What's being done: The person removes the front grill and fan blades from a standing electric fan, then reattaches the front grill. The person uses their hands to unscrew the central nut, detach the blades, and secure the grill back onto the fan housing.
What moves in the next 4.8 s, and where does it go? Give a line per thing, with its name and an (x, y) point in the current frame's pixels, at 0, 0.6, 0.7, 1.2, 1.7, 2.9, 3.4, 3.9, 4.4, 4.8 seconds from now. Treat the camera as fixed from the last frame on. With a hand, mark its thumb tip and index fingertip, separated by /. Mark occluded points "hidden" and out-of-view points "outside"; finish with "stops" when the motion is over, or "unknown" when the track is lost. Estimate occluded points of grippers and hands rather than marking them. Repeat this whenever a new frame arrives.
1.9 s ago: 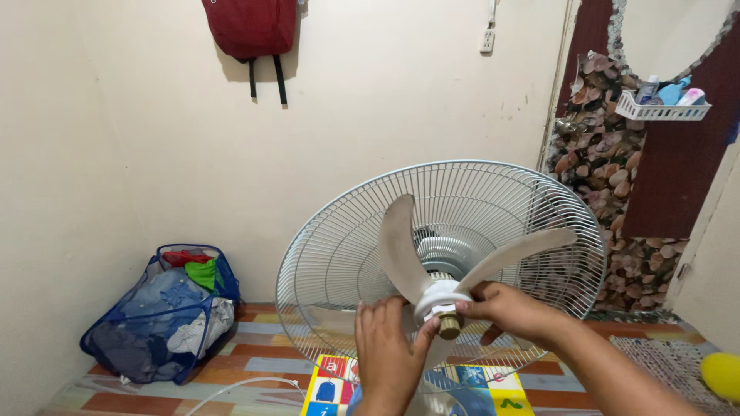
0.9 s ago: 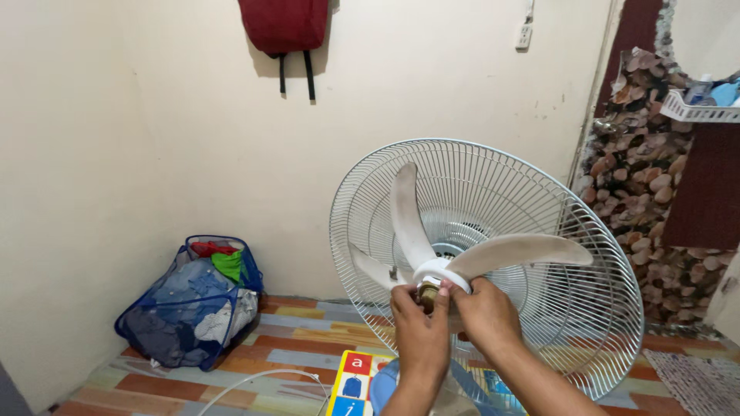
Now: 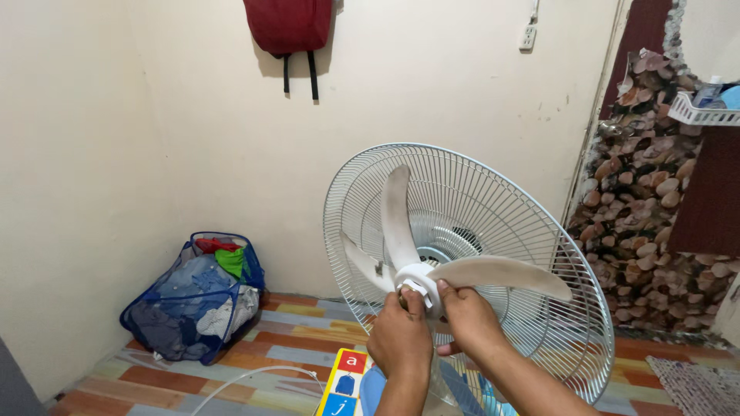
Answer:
blue and white electric fan: (459, 277) (464, 282) (465, 281) (464, 278) (462, 281) (466, 280) (467, 279) (464, 294) (455, 295) (461, 294)
olive-brown fan blade nut: (407, 299) (414, 305) (415, 304) (428, 313) (428, 313) (428, 313) hidden hidden hidden hidden
left hand: (411, 290)/(409, 308) (432, 298)/(403, 288) (433, 297)/(405, 290) (381, 281)/(364, 275) (376, 271)/(372, 266) (417, 297)/(418, 283) (472, 292)/(408, 261) (497, 298)/(412, 246) (465, 300)/(409, 239) (461, 298)/(410, 232)
right hand: (442, 279)/(440, 286) (446, 284)/(446, 290) (449, 284)/(448, 288) (454, 290)/(448, 294) (455, 295)/(451, 298) (480, 306)/(471, 308) (476, 304)/(467, 306) (484, 319)/(483, 296) (566, 251)/(576, 210) (570, 244)/(546, 209)

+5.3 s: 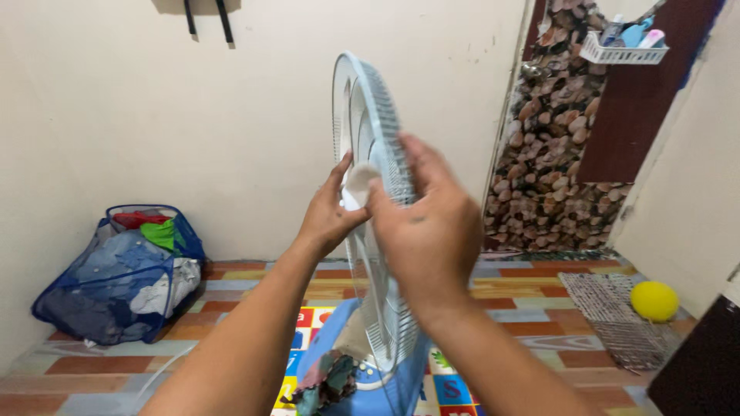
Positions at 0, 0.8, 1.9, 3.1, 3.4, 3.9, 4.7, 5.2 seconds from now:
blue and white electric fan: (372, 243) (356, 251) (361, 235) (375, 219) stops
left hand: (375, 209)/(349, 152) (347, 161)/(341, 156) (303, 160)/(324, 177) (398, 199)/(394, 167) (387, 199)/(392, 188) (385, 192)/(393, 183) stops
right hand: (377, 186)/(408, 141) (344, 194)/(344, 157) (384, 235)/(394, 176) (421, 189)/(427, 186) (429, 188)/(423, 191) (429, 189)/(421, 190) (439, 191)/(423, 191) (436, 191)/(423, 190)

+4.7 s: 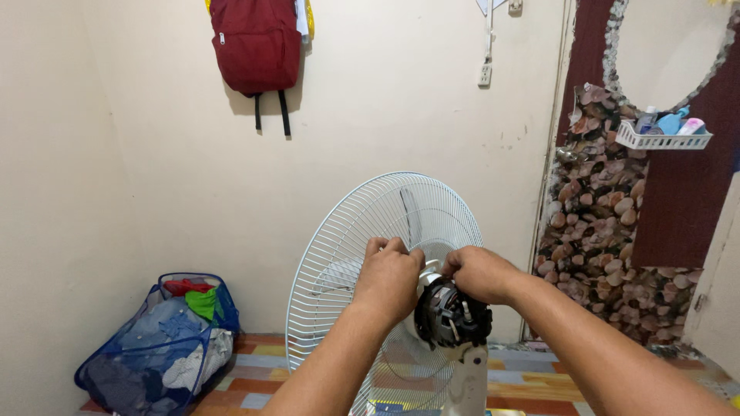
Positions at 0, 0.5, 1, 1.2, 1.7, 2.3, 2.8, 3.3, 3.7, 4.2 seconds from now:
right hand: (462, 279)/(446, 278) (458, 280)/(446, 277) (458, 279)/(444, 278) (457, 280)/(445, 277) (456, 279)/(445, 276) (443, 278)/(444, 274) (441, 273)/(447, 270) (436, 278)/(447, 271) stops

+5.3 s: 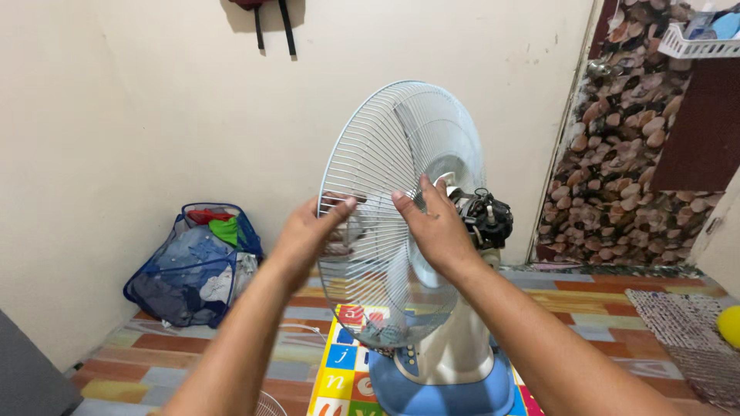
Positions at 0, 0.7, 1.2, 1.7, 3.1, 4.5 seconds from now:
blue and white electric fan: (419, 240) (429, 218) (457, 216) (468, 222) (442, 225) (445, 227)
olive-brown fan blade nut: hidden (370, 222) (370, 222) (434, 241) (461, 253) hidden
left hand: (346, 198)/(355, 203) (578, 194)/(523, 168) (482, 241)/(470, 221) (460, 242)/(417, 228) (476, 236)/(436, 228) (468, 218)/(448, 234)
right hand: (398, 197)/(426, 179) (476, 96)/(442, 119) (508, 130)/(503, 119) (546, 129)/(523, 118) (492, 260)/(510, 248) (478, 232)/(477, 263)

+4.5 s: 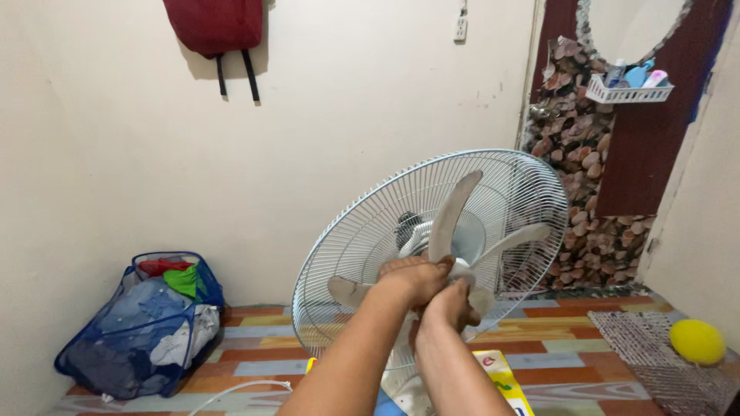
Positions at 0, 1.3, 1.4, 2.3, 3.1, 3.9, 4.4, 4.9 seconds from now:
blue and white electric fan: (428, 272) (424, 261) (420, 261) (412, 256) (414, 255) (407, 256) (413, 267) (405, 266)
olive-brown fan blade nut: hidden hidden hidden (458, 286) (465, 288) (466, 288) (475, 289) (477, 283)
left hand: (451, 262)/(431, 277) (462, 250)/(443, 280) (459, 252)/(443, 280) (453, 249)/(427, 275) (463, 250)/(439, 276) (459, 252)/(436, 267) (459, 265)/(451, 259) (456, 263)/(434, 269)
right hand: (460, 275)/(461, 304) (473, 265)/(472, 285) (470, 264)/(469, 285) (438, 288)/(471, 267) (441, 290)/(473, 269) (449, 291)/(475, 267) (457, 294)/(477, 272) (454, 278)/(470, 266)

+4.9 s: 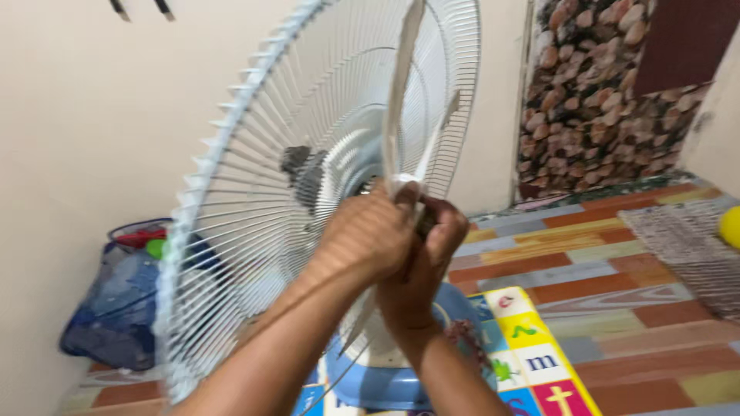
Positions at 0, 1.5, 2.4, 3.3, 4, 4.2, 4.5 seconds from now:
blue and white electric fan: (341, 208) (334, 193) (333, 191) (347, 210) (346, 207) (339, 214) (337, 213)
olive-brown fan blade nut: (425, 222) (422, 227) (417, 213) (409, 223) (420, 212) (418, 214) (416, 217)
left hand: (408, 195)/(385, 205) (399, 197)/(393, 211) (398, 195)/(395, 210) (395, 176)/(390, 203) (396, 181)/(404, 209) (396, 182)/(401, 193) (392, 179)/(399, 212)
right hand: (395, 218)/(421, 197) (390, 217)/(420, 210) (403, 207)/(424, 192) (408, 241)/(424, 195) (399, 203)/(425, 199) (410, 186)/(426, 201) (428, 180)/(410, 210)

